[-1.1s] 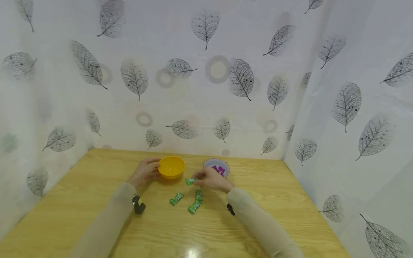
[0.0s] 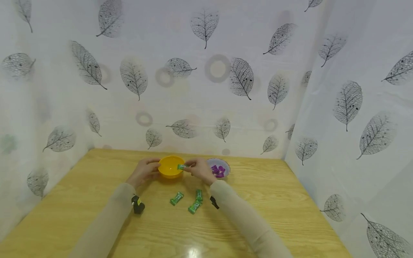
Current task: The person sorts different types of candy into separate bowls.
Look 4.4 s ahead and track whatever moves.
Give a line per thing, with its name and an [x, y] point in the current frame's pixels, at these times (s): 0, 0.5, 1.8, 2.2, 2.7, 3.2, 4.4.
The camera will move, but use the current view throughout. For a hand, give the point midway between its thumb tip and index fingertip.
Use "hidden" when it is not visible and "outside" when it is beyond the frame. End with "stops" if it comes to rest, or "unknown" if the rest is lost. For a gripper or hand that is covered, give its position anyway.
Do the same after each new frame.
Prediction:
green wrapped candy: [182, 167] [178, 164] [172, 172] stops
right hand: [183, 167] [179, 165] [184, 179] [190, 190] [198, 196] [203, 198] [206, 200]

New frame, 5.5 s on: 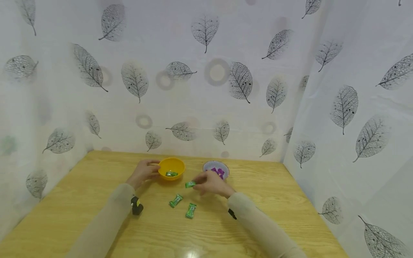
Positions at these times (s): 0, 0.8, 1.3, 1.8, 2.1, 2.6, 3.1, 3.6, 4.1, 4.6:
green wrapped candy: [190, 184] [182, 172] [176, 171] [175, 169] [173, 173] stops
right hand: [192, 186] [183, 175] [178, 173] [176, 170] [174, 170] [177, 169] [180, 175] [187, 189] [192, 201] [191, 207]

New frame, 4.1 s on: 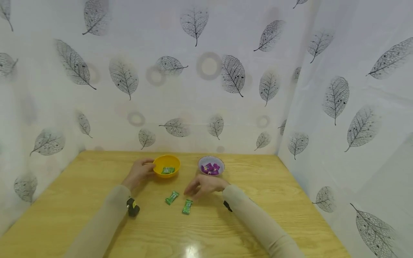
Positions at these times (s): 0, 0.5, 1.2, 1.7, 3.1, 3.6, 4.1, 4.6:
green wrapped candy: [187, 206] [188, 207] [186, 207] [184, 203] [174, 182] [173, 168] [172, 161] [172, 169]
right hand: [188, 197] [187, 204] [186, 206] [186, 203] [174, 183] [174, 169] [173, 162] [174, 161]

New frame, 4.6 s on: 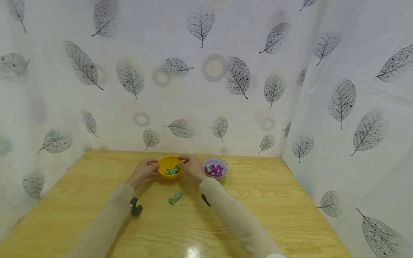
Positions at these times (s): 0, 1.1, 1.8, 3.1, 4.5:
right hand: [177, 162] [176, 180] [177, 192] [177, 199] [178, 194]

